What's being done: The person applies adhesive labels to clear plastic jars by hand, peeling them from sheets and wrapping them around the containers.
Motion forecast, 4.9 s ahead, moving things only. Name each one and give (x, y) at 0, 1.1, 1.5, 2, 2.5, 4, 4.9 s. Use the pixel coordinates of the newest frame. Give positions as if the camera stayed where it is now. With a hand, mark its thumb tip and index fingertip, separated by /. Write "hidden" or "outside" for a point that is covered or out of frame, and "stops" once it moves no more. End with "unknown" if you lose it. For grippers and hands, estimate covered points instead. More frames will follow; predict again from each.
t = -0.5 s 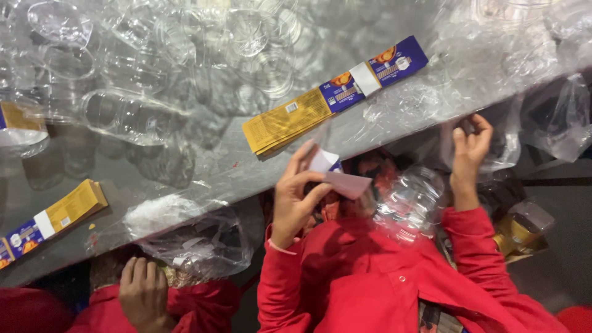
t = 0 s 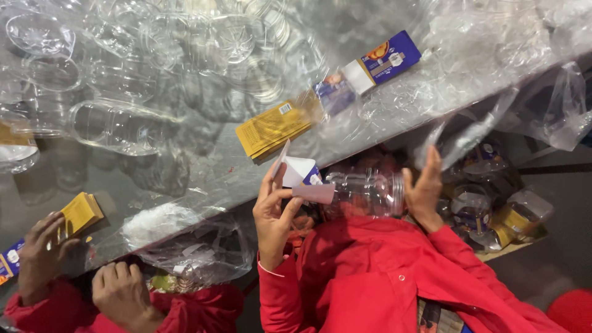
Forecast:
purple and gold label: (303, 178) (269, 180) (257, 185) (230, 213) (307, 213) (413, 270) (335, 182)
clear plastic jar: (364, 192) (361, 193) (368, 182) (325, 135) (409, 120) (388, 248) (307, 185)
left hand: (302, 198)/(301, 193) (271, 203)/(267, 196) (261, 212)/(256, 208) (239, 241)/(233, 243) (315, 249)/(314, 242) (381, 275)/(361, 245) (336, 224)/(300, 210)
right hand: (411, 165)/(435, 143) (477, 150)/(485, 141) (390, 198)/(402, 174) (363, 125)/(366, 96) (408, 170)/(408, 143) (427, 258)/(421, 217) (402, 233)/(412, 200)

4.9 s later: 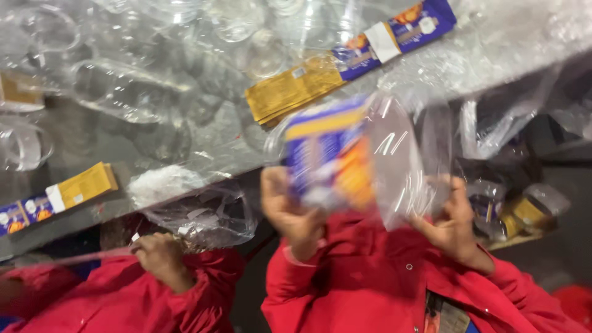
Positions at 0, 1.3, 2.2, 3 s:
purple and gold label: (347, 159) (349, 167) (538, 187) (536, 236)
clear plastic jar: (319, 157) (347, 172) (543, 187) (560, 224)
left hand: (345, 202)/(308, 185) (364, 212)/(334, 216) (491, 222)/(524, 199) (502, 163)/(528, 121)
right hand: (412, 217)/(426, 185) (364, 203)/(376, 144) (531, 246)/(524, 232) (543, 235)/(546, 235)

